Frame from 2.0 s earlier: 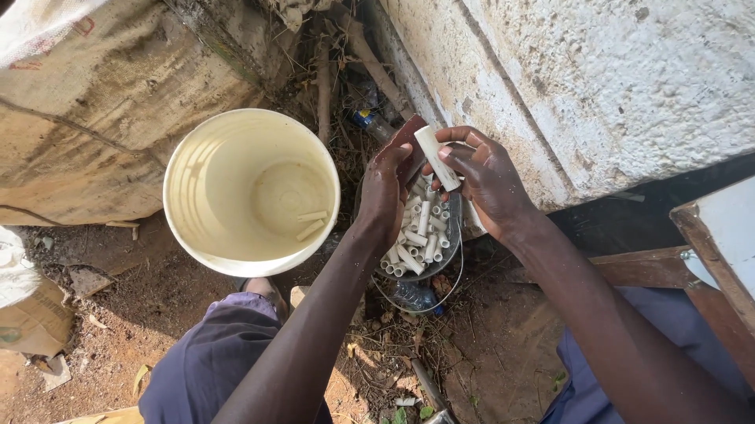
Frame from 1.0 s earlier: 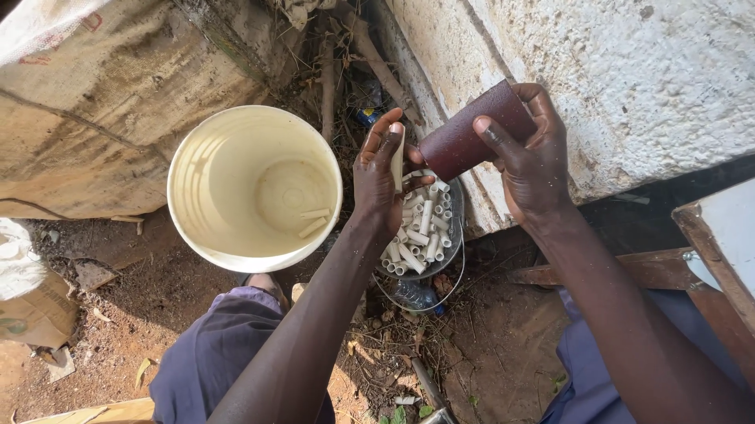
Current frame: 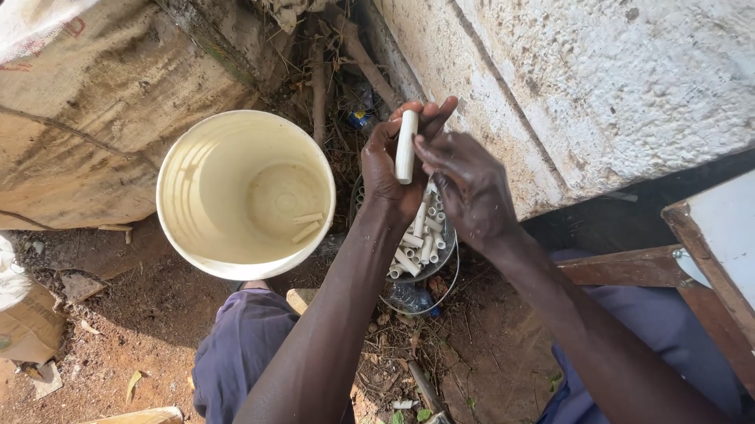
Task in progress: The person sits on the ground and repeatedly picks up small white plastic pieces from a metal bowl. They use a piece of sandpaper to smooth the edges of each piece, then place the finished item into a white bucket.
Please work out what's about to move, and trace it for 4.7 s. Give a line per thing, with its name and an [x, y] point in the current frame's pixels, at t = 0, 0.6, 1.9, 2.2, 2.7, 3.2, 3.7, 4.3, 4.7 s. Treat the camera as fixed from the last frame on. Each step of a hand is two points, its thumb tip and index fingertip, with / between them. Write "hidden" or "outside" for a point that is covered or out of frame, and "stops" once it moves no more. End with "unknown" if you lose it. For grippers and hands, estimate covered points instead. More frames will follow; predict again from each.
dark red sandpaper: [446, 172] [438, 156] [444, 159] [449, 156] [447, 131] [451, 137] [456, 143] [447, 154] [414, 164]
small white plastic tube: [406, 146] [408, 151] [407, 149] [410, 155] [408, 156] [414, 160] [413, 159] [406, 142] [392, 142]
left hand: [402, 124]/[420, 104] [408, 124]/[423, 102] [417, 117]/[417, 87] [419, 127]/[427, 98] [419, 132]/[427, 102] [427, 136]/[434, 108] [425, 136]/[431, 107] [413, 120]/[410, 92] [346, 124]/[396, 100]
right hand: [430, 165]/[411, 151] [439, 161]/[411, 144] [440, 172]/[414, 153] [429, 167]/[407, 158] [429, 167]/[411, 176] [441, 179]/[405, 170] [458, 145]/[421, 150] [425, 150]/[415, 138] [420, 177]/[390, 164]

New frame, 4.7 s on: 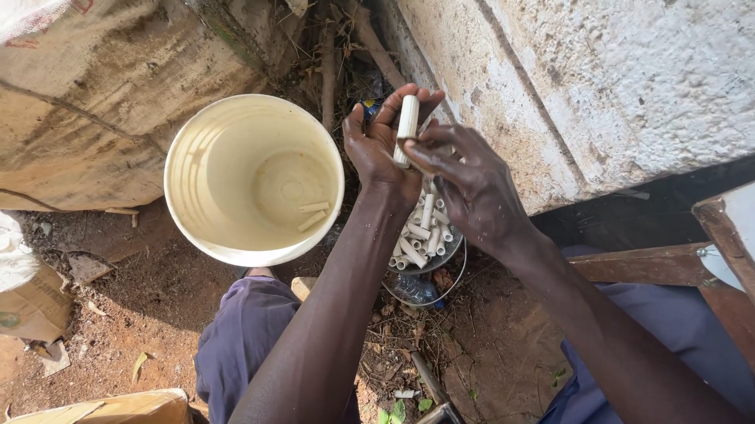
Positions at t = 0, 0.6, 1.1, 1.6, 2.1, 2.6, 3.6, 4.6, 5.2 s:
dark red sandpaper: [429, 153] [439, 140] [445, 138] [429, 173] [428, 167] [430, 174] [492, 151] [498, 158] [504, 146]
small white plastic tube: [406, 131] [424, 138] [415, 136] [409, 133] [408, 135] [411, 134] hidden [413, 211] [296, 155]
left hand: [360, 112]/[411, 88] [368, 107]/[431, 95] [415, 109]/[411, 73] [409, 109]/[414, 80] [414, 98]/[417, 79] [408, 117]/[409, 78] [407, 229]/[423, 206] [425, 206]/[413, 199] [299, 147]/[297, 133]
right hand: [435, 167]/[405, 153] [453, 141]/[420, 129] [436, 151]/[422, 121] [428, 190]/[409, 170] [430, 178]/[406, 157] [453, 195]/[402, 168] [485, 161]/[467, 128] [493, 169]/[492, 139] [498, 158]/[496, 127]

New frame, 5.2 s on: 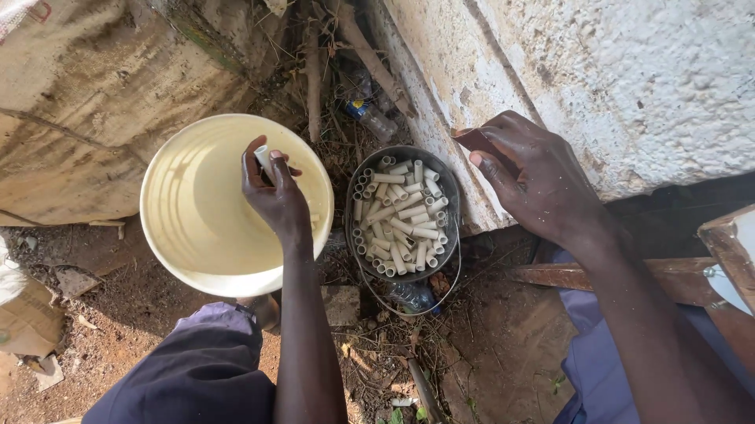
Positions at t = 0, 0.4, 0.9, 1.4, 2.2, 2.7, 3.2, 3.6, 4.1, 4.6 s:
dark red sandpaper: [486, 148] [484, 152] [475, 160] [469, 151] [473, 152] [429, 173] [429, 166] [410, 170] [416, 156] [429, 137]
small white plastic tube: [267, 164] [310, 219] stops
small white plastic tube: hidden hidden hidden [404, 181] [410, 146] [420, 122] [447, 129] [433, 147] [472, 133] [481, 125]
left hand: [272, 154]/[270, 139] [391, 183]/[399, 174] [388, 220]/[386, 222] [390, 162]/[424, 161] [395, 122]/[418, 113] [411, 129]/[417, 105] [413, 126]/[425, 106] [407, 147]/[397, 132] [426, 157]/[424, 128] [448, 181]/[428, 129]
right hand: [479, 162]/[477, 128] [476, 165]/[475, 136] [470, 174]/[449, 150] [463, 160]/[463, 157] [466, 150]/[456, 137] [442, 147]/[429, 147] [447, 136]/[441, 128] [431, 151]/[438, 134] [457, 134]/[461, 108] [460, 124]/[470, 105]

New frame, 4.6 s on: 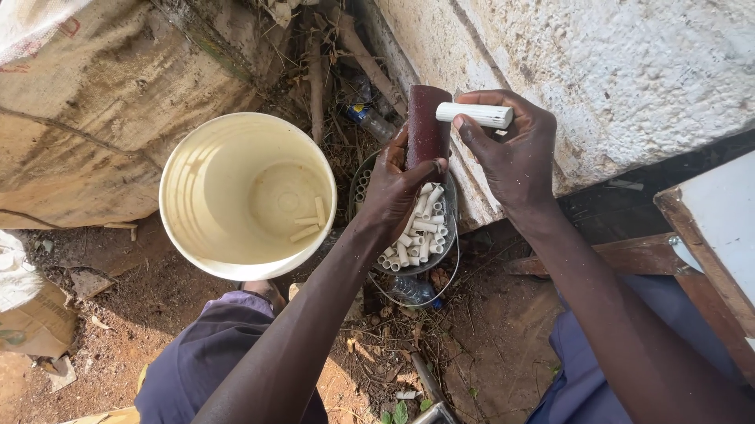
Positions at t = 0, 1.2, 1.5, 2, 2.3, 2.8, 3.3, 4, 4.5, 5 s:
dark red sandpaper: [428, 130] [416, 118] [413, 130] [416, 140] [415, 128] [403, 126] [409, 125] [420, 127] [394, 129] [395, 117]
small white plastic tube: [474, 115] [465, 122] [451, 133] [445, 140] [449, 122] [466, 109] [449, 116] [443, 130] stops
left hand: [446, 169]/[427, 123] [425, 153]/[428, 136] [384, 114]/[422, 105] [395, 116]/[434, 116] [395, 117]/[427, 120] [371, 103]/[413, 93] [379, 101]/[419, 93] [396, 111]/[430, 119] [365, 106]/[403, 95] [364, 98]/[413, 85]
right hand: [455, 115]/[464, 98] [449, 114]/[442, 112] [433, 135]/[427, 127] [443, 136]/[437, 130] [430, 137]/[427, 132] [446, 113]/[448, 99] [433, 119]/[433, 107] [434, 131]/[429, 124] [429, 132]/[436, 127] [425, 141]/[421, 138]

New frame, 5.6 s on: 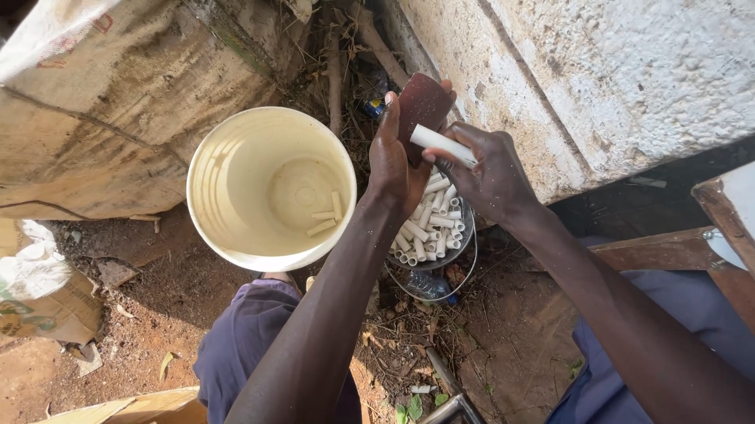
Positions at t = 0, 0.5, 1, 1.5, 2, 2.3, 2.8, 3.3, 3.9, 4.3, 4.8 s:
small white plastic tube: [445, 146] [457, 125] [437, 145] [465, 115] [444, 142] [443, 134] [447, 141] [435, 143] [471, 120] [461, 124] [469, 110]
left hand: [391, 92]/[439, 85] [395, 90]/[441, 79] [391, 85]/[429, 79] [398, 90]/[432, 79] [397, 95]/[434, 85] [390, 100]/[429, 91] [395, 100]/[431, 91] [406, 95]/[428, 86] [392, 103]/[417, 101] [405, 104]/[430, 97] [407, 103]/[430, 101]
right hand: [428, 152]/[425, 151] [447, 127]/[452, 144] [426, 156]/[432, 149] [471, 104]/[463, 130] [437, 150]/[442, 136] [437, 143]/[444, 132] [428, 145]/[434, 147] [431, 155]/[436, 147] [452, 138]/[470, 114] [449, 130]/[466, 127] [458, 108]/[470, 115]

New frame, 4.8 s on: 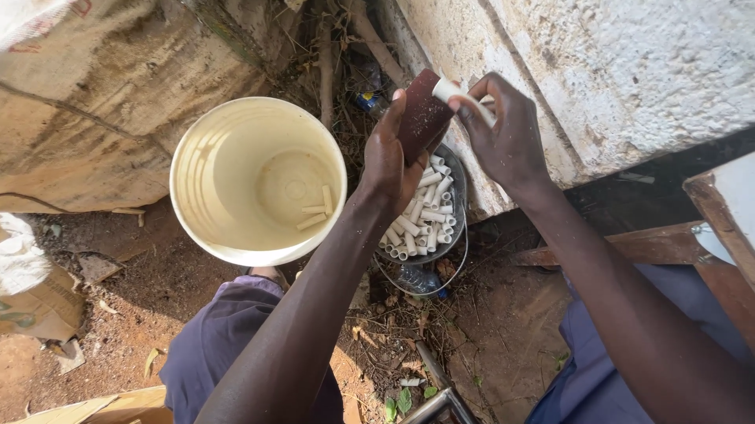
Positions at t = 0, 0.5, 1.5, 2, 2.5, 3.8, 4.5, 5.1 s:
small white plastic tube: [465, 102] [446, 120] [449, 122] [458, 125] [469, 102] [455, 116] [472, 109] [471, 112]
left hand: [402, 94]/[425, 94] [397, 99]/[434, 90] [401, 91]/[425, 89] [388, 100]/[424, 87] [417, 100]/[441, 86] [403, 84]/[412, 66] [423, 96]/[441, 95] [403, 104]/[426, 98]
right hand: [454, 101]/[466, 108] [432, 128]/[447, 96] [439, 129]/[456, 116] [440, 132]/[455, 116] [450, 116]/[456, 99] [449, 136]/[456, 99] [451, 112]/[465, 107] [454, 107]/[465, 102]

